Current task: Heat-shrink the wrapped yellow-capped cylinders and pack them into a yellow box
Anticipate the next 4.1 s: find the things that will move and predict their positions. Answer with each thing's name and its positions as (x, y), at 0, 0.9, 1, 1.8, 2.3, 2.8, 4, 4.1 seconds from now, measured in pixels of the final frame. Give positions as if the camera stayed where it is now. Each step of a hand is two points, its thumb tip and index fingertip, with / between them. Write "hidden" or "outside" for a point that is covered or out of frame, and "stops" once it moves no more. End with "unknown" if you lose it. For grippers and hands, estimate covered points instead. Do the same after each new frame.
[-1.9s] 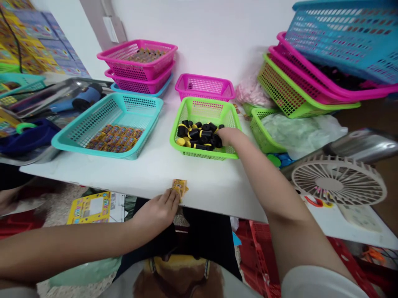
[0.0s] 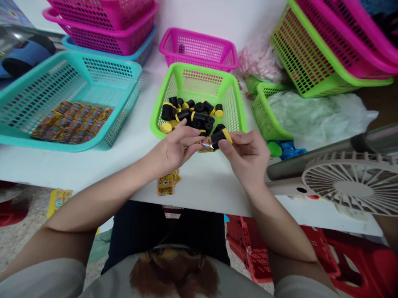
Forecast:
black cylinder with yellow cap: (221, 138) (204, 151) (200, 156) (197, 154) (116, 92) hidden hidden hidden
black cylinder with yellow cap: hidden hidden hidden hidden hidden (218, 115) (225, 130) (228, 127)
yellow printed shrink sleeve: (206, 146) (200, 155) (195, 161) (191, 159) (116, 93) hidden hidden hidden
left hand: (197, 147)/(203, 130) (211, 165)/(198, 127) (212, 172)/(208, 137) (211, 168)/(202, 147) (129, 91)/(118, 88) (133, 93)/(123, 90) (159, 183)/(171, 188) (168, 174)/(177, 176)
right hand: (221, 143)/(233, 148) (200, 165)/(196, 147) (195, 175)/(191, 158) (195, 168)/(195, 162) (212, 140)/(212, 131) (221, 133)/(219, 120) (217, 130)/(224, 125) (220, 130)/(229, 126)

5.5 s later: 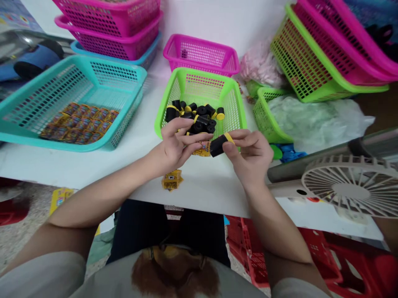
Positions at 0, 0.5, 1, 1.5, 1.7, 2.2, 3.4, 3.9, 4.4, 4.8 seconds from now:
black cylinder with yellow cap: (220, 144) (219, 142) (217, 143) (213, 148) (214, 151) (198, 142) (195, 150) (148, 125) (117, 108) (117, 108)
yellow printed shrink sleeve: (203, 149) (202, 149) (203, 153) (196, 149) (195, 148) (194, 146) (189, 154) hidden hidden hidden
left hand: (200, 147)/(199, 131) (202, 147)/(189, 103) (208, 153)/(189, 100) (206, 163)/(208, 127) (214, 171)/(216, 152) (209, 157)/(178, 114) (200, 163)/(198, 146) unknown
right hand: (222, 145)/(235, 149) (224, 138)/(235, 150) (217, 142)/(232, 150) (205, 158)/(214, 142) (199, 155)/(217, 154) (193, 160)/(200, 137) (196, 158)/(200, 149) (208, 143)/(216, 126) (216, 128)/(217, 118) (210, 141)/(208, 126)

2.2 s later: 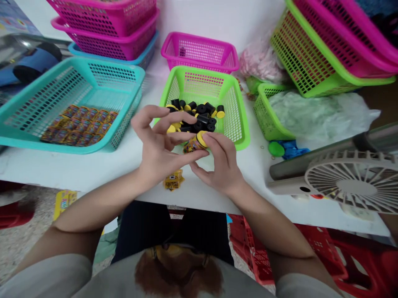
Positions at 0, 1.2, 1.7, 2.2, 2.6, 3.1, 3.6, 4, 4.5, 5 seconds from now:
black cylinder with yellow cap: (198, 142) (196, 149) (149, 125) (116, 109) stops
black cylinder with yellow cap: hidden hidden hidden hidden hidden (218, 115) (235, 128) (229, 139) (222, 138) (215, 147)
yellow printed shrink sleeve: (193, 145) (189, 153) hidden hidden hidden hidden hidden hidden hidden hidden
yellow printed shrink sleeve: hidden hidden hidden hidden (174, 175) (172, 181) (205, 138) (210, 151) (209, 148) (203, 154)
left hand: (209, 156)/(176, 114) (200, 163)/(198, 145) unknown
right hand: (194, 159)/(200, 136) (197, 157)/(200, 148) (209, 142)/(216, 124) (217, 126)/(217, 116) (210, 139)/(208, 124) (215, 122)/(216, 115) (244, 123)/(238, 117) (244, 137)/(237, 138) (228, 138)/(232, 145) (216, 153)/(226, 157)

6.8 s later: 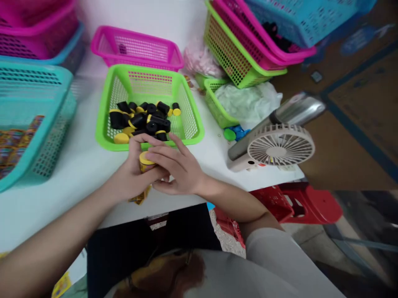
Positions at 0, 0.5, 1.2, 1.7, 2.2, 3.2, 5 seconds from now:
black cylinder with yellow cap: (147, 161) (148, 169) (69, 129) hidden hidden (17, 126) (17, 126)
black cylinder with yellow cap: hidden hidden hidden hidden hidden (178, 89) (172, 145)
yellow printed shrink sleeve: (146, 168) (121, 157) (73, 135) hidden hidden hidden hidden
yellow printed shrink sleeve: hidden hidden hidden hidden hidden (146, 180) (154, 153)
left hand: (165, 168)/(155, 146) (175, 178)/(163, 143) (98, 136)/(86, 125) unknown
right hand: (150, 179)/(140, 158) (151, 182)/(142, 170) (157, 170)/(149, 173) (183, 139)/(176, 141) (168, 118)/(171, 112) (176, 99)/(178, 92) (172, 148)/(172, 133)

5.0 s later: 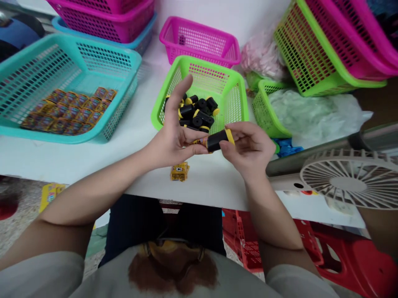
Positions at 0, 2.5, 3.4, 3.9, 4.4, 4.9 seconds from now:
black cylinder with yellow cap: (220, 140) (192, 155) (192, 155) (189, 162) (139, 101) (82, 88)
yellow printed shrink sleeve: (200, 143) hidden hidden hidden (145, 102) hidden
left hand: (209, 147)/(195, 77) (216, 159)/(204, 119) (219, 168)/(209, 116) (211, 181)/(219, 124) (160, 111)/(152, 105) (104, 90)/(89, 88)
right hand: (219, 142)/(223, 128) (193, 162)/(192, 158) (188, 165)/(191, 153) (192, 171)/(189, 164) (189, 150)/(196, 132) (198, 141)/(202, 137)

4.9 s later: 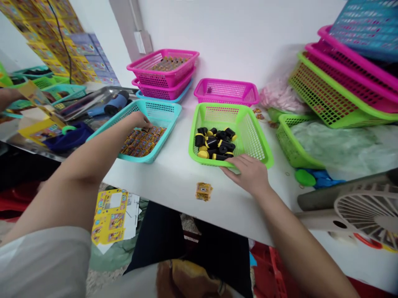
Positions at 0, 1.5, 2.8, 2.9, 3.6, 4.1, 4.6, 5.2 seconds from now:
black cylinder with yellow cap: hidden (249, 154) (243, 160) (240, 162) (233, 163) (226, 167) (219, 169) (221, 169)
yellow printed shrink sleeve: hidden (202, 187) (230, 168) (228, 169) (222, 167) (221, 170) (216, 173) (216, 172)
left hand: (156, 127)/(148, 126) (195, 187)/(203, 187) (228, 170)/(220, 158) (229, 171)/(215, 159) (231, 174)/(205, 157) (234, 176)/(212, 158) (229, 178)/(216, 162) (227, 177)/(216, 163)
right hand: (221, 166)/(225, 162) (238, 161)/(247, 144) (246, 161)/(239, 155) (244, 164)/(240, 152) (251, 178)/(246, 154) (218, 180)/(226, 163) (220, 185)/(219, 163) (218, 181)/(223, 164)

